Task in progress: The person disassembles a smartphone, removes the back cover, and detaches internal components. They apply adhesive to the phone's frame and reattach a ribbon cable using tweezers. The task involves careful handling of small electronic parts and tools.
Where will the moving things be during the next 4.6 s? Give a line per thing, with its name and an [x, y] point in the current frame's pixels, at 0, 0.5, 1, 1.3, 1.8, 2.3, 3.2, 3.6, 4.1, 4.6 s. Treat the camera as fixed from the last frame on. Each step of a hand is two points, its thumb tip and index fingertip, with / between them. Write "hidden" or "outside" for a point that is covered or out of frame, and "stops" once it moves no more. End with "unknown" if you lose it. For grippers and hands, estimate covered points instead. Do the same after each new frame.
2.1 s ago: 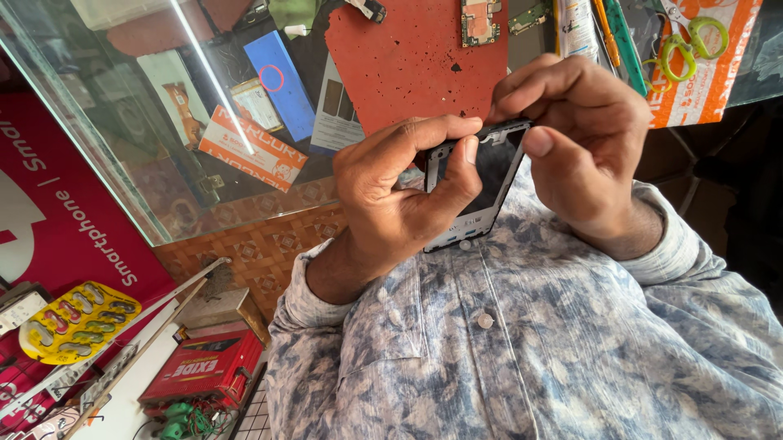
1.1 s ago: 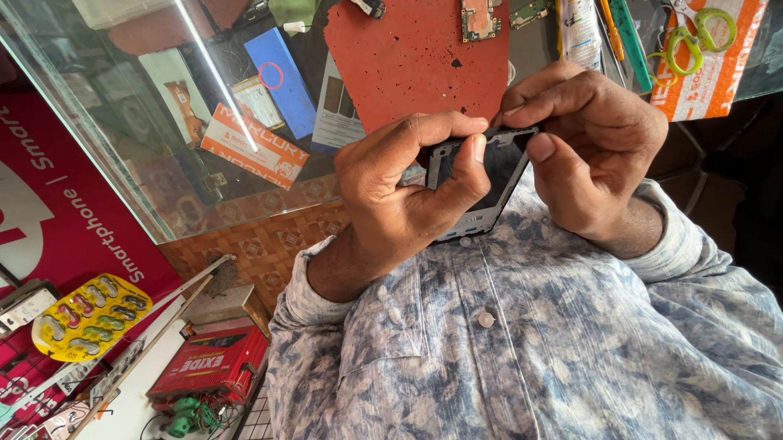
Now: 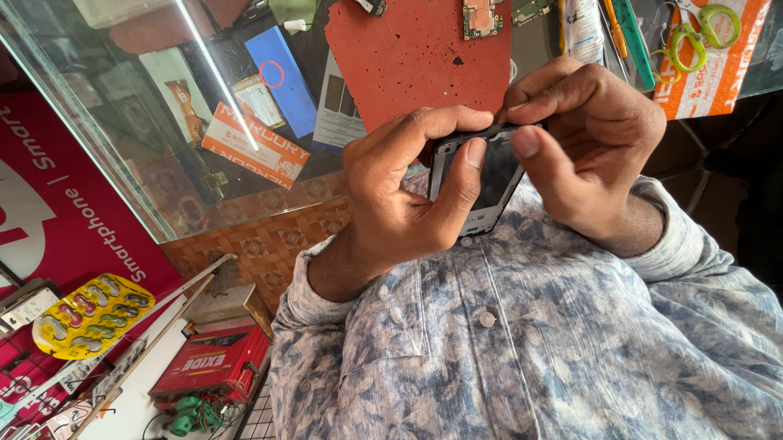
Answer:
smartphone frame: [485, 183] [480, 180] [474, 176] [470, 170] [463, 165] [470, 167] [461, 161] [485, 167] [490, 165] [493, 165]
left hand: [473, 141]/[475, 124] [453, 156]/[469, 117] [308, 194]/[451, 84] [466, 145]/[464, 107] [458, 143]/[452, 99] [463, 155]/[459, 105] [456, 141]/[452, 100] [483, 155]/[484, 112] [487, 159]/[492, 112] [489, 161]/[495, 114]
right hand: [530, 124]/[531, 112] [574, 128]/[529, 108] [642, 85]/[528, 100] [620, 69]/[515, 85] [563, 62]/[543, 83] [555, 93]/[553, 93] [524, 105]/[512, 105] [512, 129]/[515, 89] [502, 127]/[517, 113] [510, 132]/[518, 117]

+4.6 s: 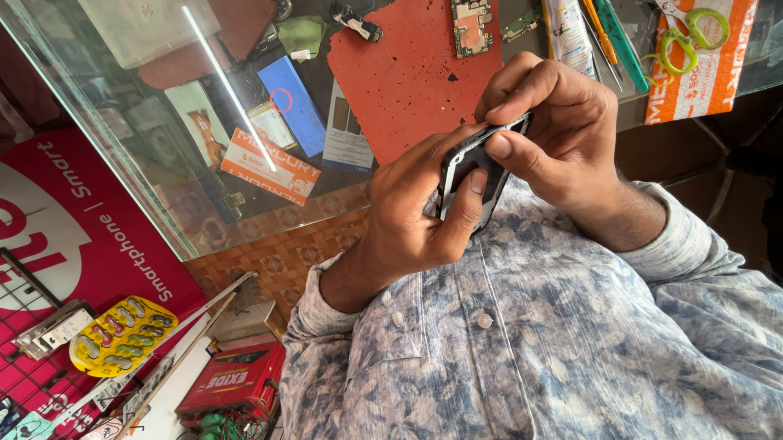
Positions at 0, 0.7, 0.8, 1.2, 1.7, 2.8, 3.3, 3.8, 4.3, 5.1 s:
smartphone frame: [480, 175] [471, 177] [470, 177] [361, 111] [372, 111] [350, 126] [352, 114] [351, 117] [308, 129] [327, 125]
white glue tube: [568, 34] [568, 34] [568, 34] [568, 34] [571, 14] [543, 51] hidden hidden hidden [581, 68]
small green circuit board: [519, 26] [519, 26] [519, 26] [519, 26] [519, 26] [519, 26] [497, 11] [503, 30] [484, 74] [461, 127]
left hand: [476, 171]/[477, 127] [468, 165]/[464, 126] [463, 162]/[459, 122] [342, 71]/[315, 36] [362, 85]/[330, 58] [324, 98]/[379, 59] [276, 92]/[380, 29] [280, 103]/[366, 39] [240, 131]/[291, 62] [262, 123]/[304, 60]
right hand: [494, 142]/[502, 128] [541, 148]/[489, 116] [544, 138]/[497, 111] [624, 31]/[618, 14] [579, 63]/[598, 8] [550, 72]/[540, 40] [525, 62]/[510, 22] [516, 33]/[509, 16] [540, 70]/[523, 64] [361, 19]/[358, 8]

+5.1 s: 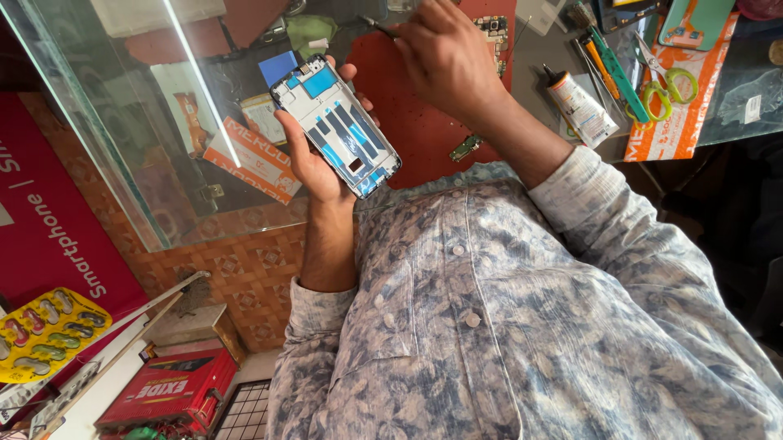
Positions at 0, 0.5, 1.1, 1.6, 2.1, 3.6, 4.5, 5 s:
smartphone frame: [335, 126] [327, 130] [339, 130] [373, 121] [359, 118] [379, 156] [375, 157] [346, 167]
black speaker module: [383, 29] [400, 64] [387, 82] [383, 82] stops
left hand: [272, 112]/[324, 60] [258, 123]/[311, 68] [268, 124]/[332, 72] [299, 112]/[384, 65] [280, 110]/[363, 60] [317, 126]/[378, 77] [319, 125]/[385, 95] [290, 132]/[350, 111]
right hand: [389, 33]/[388, 22] [431, 74]/[429, 73] [401, 70]/[391, 56] [475, 106]/[466, 102] [475, 139]/[472, 139] [482, 107]/[492, 103] [479, 112]/[487, 107] [487, 116]/[493, 109]

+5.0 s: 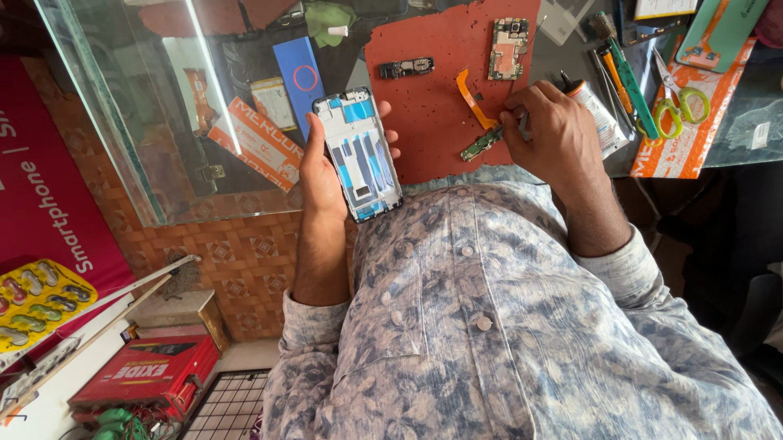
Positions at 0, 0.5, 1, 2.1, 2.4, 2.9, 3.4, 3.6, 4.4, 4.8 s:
smartphone frame: [358, 155] [392, 139] [397, 143] [413, 151] [444, 185] [457, 201] [469, 206] stops
silver tweezers: hidden hidden hidden hidden [658, 93] [589, 165] [574, 173] [574, 170] [571, 165] [571, 162]
left hand: [305, 114]/[366, 98] [334, 105]/[399, 83] [332, 105]/[390, 71] [342, 100]/[404, 74] [400, 128]/[450, 103] [465, 176]/[470, 119] [469, 170]/[488, 131] [470, 169]/[488, 137] stops
right hand: [504, 114]/[512, 108] [585, 76]/[585, 75] [600, 85]/[611, 79] [633, 44]/[642, 40] [669, 100]/[678, 68] [572, 173]/[583, 159] [539, 171]/[569, 163] stops

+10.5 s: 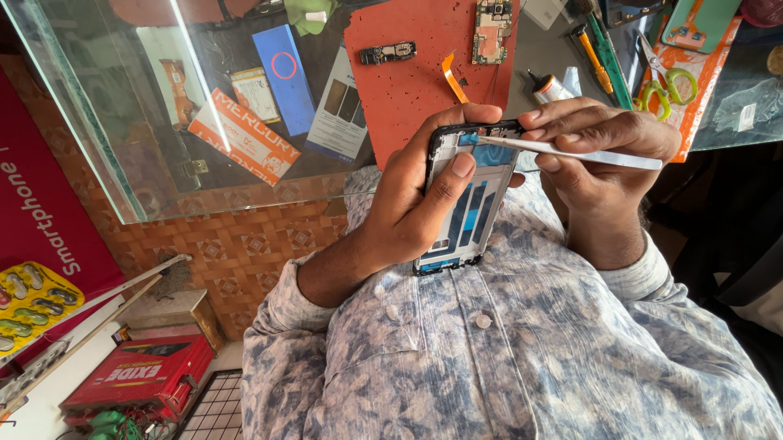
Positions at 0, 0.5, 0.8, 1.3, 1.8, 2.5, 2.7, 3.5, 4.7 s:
smartphone frame: [466, 198] [466, 203] [465, 204] [458, 205] [459, 205] [460, 208] [460, 208] [443, 191] [462, 185]
silver tweezers: [570, 152] [566, 153] [565, 155] [562, 159] [684, 167] [508, 256] [503, 256] [594, 275] [589, 40]
left hand: [465, 159]/[487, 123] [465, 163]/[486, 127] [467, 166]/[488, 129] [448, 148]/[482, 127] [460, 158]/[484, 123] [450, 163]/[480, 134] [448, 159]/[481, 134] [417, 142]/[448, 106] [462, 154]/[472, 124]
right hand: [548, 157]/[567, 143] [542, 166]/[560, 145] [541, 165]/[558, 145] [531, 169]/[551, 148] [653, 169]/[630, 164] [477, 174]/[481, 166] [475, 178]/[479, 166] [555, 192]/[581, 202] [482, 136]/[507, 136]

